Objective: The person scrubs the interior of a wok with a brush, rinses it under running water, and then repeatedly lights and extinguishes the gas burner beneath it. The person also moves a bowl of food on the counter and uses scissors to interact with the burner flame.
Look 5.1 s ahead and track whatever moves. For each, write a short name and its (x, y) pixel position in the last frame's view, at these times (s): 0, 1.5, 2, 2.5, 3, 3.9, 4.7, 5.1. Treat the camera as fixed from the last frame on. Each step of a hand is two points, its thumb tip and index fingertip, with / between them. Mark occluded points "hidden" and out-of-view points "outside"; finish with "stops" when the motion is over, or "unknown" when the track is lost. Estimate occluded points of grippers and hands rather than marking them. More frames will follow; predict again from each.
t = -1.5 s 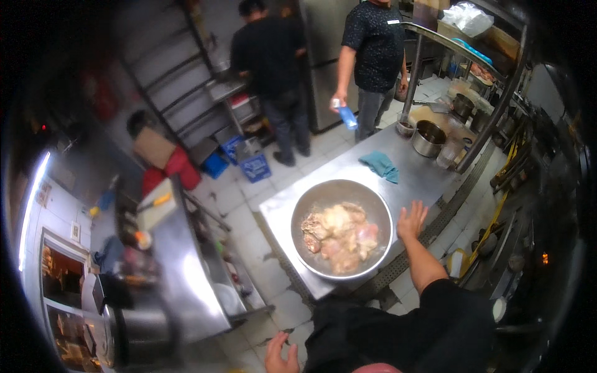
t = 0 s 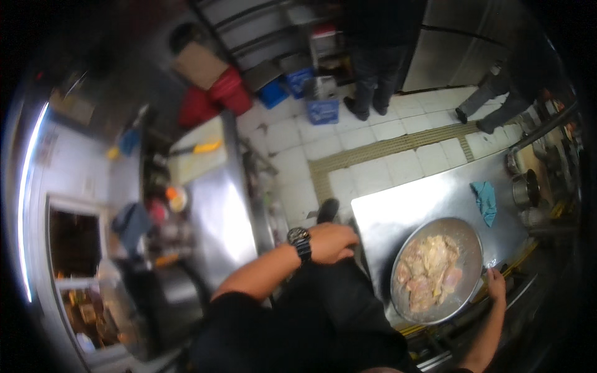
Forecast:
left hand: (351, 253)/(355, 242) (298, 275)/(295, 273) (340, 263)/(334, 259) (318, 209)/(311, 206) (291, 164)/(291, 166) (320, 55)/(318, 57) (371, 68)/(368, 69) (444, 79)/(446, 82)
right hand: (490, 270)/(493, 268) (458, 319)/(467, 300) (448, 348)/(460, 338) (440, 340)/(453, 336) (420, 282)/(435, 271) (401, 87)/(404, 89) (464, 105)/(464, 108) (498, 113)/(499, 117)

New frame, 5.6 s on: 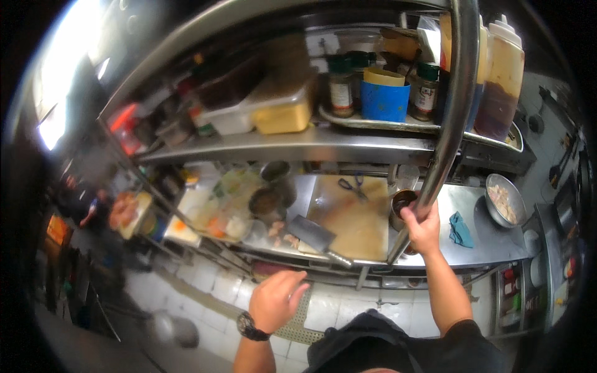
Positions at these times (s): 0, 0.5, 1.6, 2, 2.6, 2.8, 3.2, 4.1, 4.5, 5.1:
small knife with a dark handle: hidden hidden hidden hidden hidden hidden hidden (438, 338) (476, 330) (521, 265)
left hand: (304, 287)/(303, 276) (330, 221)/(337, 202) (381, 175)/(372, 119) (337, 227)/(337, 212) (146, 154)/(145, 149) (158, 138)/(155, 135) (127, 145)/(129, 138) (385, 351)/(392, 341) (448, 289)/(456, 274) (491, 265)/(491, 251)
right hand: (409, 210)/(418, 197) (401, 209)/(413, 199) (404, 213)/(414, 206) (416, 213)/(421, 208) (442, 202)/(444, 200) (437, 198)/(438, 203) (442, 211)/(442, 205) (423, 346)/(420, 344) (468, 335)/(470, 331) (519, 274)/(518, 274)

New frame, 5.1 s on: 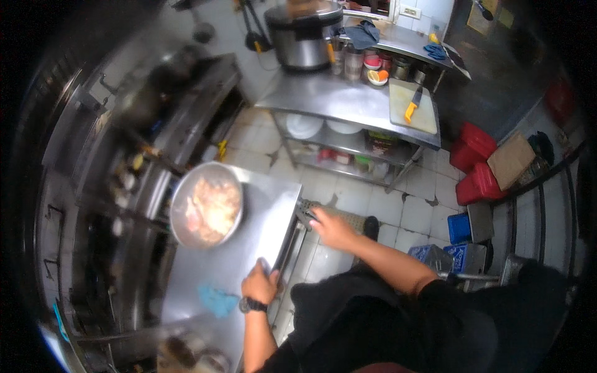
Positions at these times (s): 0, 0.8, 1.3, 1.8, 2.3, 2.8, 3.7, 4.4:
small knife with a dark handle: (304, 214) (289, 181) (232, 148) (209, 166) (194, 169) (182, 171) (125, 269) (95, 278)
left hand: (276, 273)/(260, 260) (289, 262)/(260, 259) (287, 254)/(262, 252) (312, 240)/(309, 256) (165, 209)/(152, 216) (129, 208)/(125, 210) (120, 274)/(118, 281) (154, 335)/(159, 339)
right hand: (315, 226)/(317, 219) (301, 167)/(300, 164) (242, 146)/(241, 147) (214, 156)/(215, 155) (223, 136)/(224, 135) (183, 166)/(186, 165) (124, 264)/(128, 263) (95, 275)/(96, 273)

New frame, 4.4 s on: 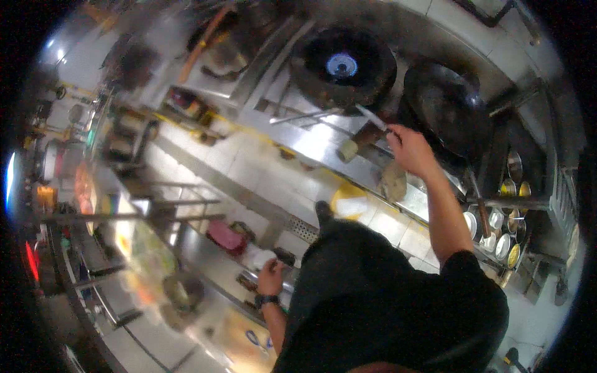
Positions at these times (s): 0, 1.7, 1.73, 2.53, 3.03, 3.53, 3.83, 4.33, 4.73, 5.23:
small knife with a dark handle: (377, 121) (362, 72) (362, 72) (363, 73) (366, 76) (366, 76) (367, 72) (365, 68) (370, 71) hidden
left hand: (279, 264)/(273, 260) (228, 185)/(229, 191) (228, 185)/(229, 191) (236, 189)/(236, 192) (234, 187)/(235, 190) (237, 187)/(240, 190) (237, 178)/(240, 184) (236, 187)/(237, 191) (238, 181)/(241, 186) (240, 180)/(241, 188)
right hand: (389, 137)/(390, 129) (373, 75)/(376, 76) (374, 76)/(377, 77) (373, 78)/(376, 80) (373, 80)/(378, 82) (371, 81)/(375, 80) (372, 77)/(375, 77) (372, 73)/(375, 74) (379, 76)/(381, 76) (361, 62)/(364, 65)

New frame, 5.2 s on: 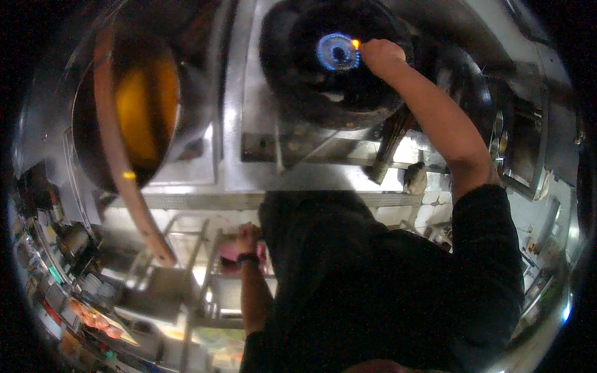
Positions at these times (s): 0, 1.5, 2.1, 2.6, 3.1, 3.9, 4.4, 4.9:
small knife with a dark handle: hidden (373, 57) (372, 53) (373, 55) (369, 54) (367, 53) (357, 75) (353, 75)
right hand: (372, 55)/(371, 54) (386, 62)/(389, 60) (386, 60)/(387, 58) (386, 60)/(389, 59) (385, 62)/(386, 58) (381, 59)/(386, 59) (362, 82)/(371, 86) (356, 84)/(360, 89)

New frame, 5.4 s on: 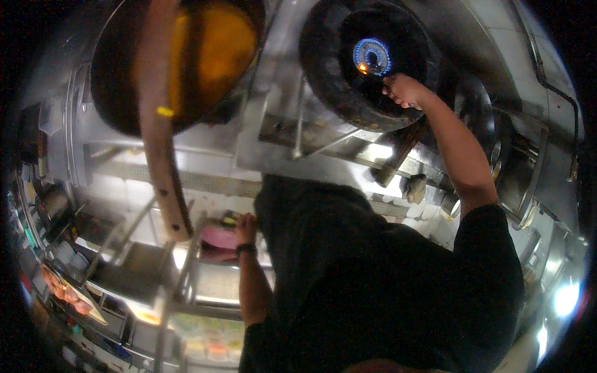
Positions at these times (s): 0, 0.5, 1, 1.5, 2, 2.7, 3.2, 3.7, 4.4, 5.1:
small knife with a dark handle: (378, 80) (376, 79) (371, 75) (392, 79) (386, 75) (381, 70) (385, 68) (412, 61) (395, 54) (392, 46)
left hand: (248, 215)/(252, 218) (251, 215)/(251, 213) (247, 211)/(244, 205) (244, 215)/(244, 215) (243, 214)/(241, 212) (250, 209)/(247, 212) (248, 211)/(247, 210) (256, 208)/(254, 212) (252, 214)/(249, 215) (250, 216)/(254, 218)
right hand: (382, 80)/(386, 94) (378, 89)/(381, 95) (378, 88)/(379, 90) (398, 96)/(399, 91) (396, 85)/(396, 81) (391, 79)/(396, 84) (395, 72)/(399, 82) (423, 70)/(423, 64) (404, 64)/(403, 60) (413, 53)/(412, 52)

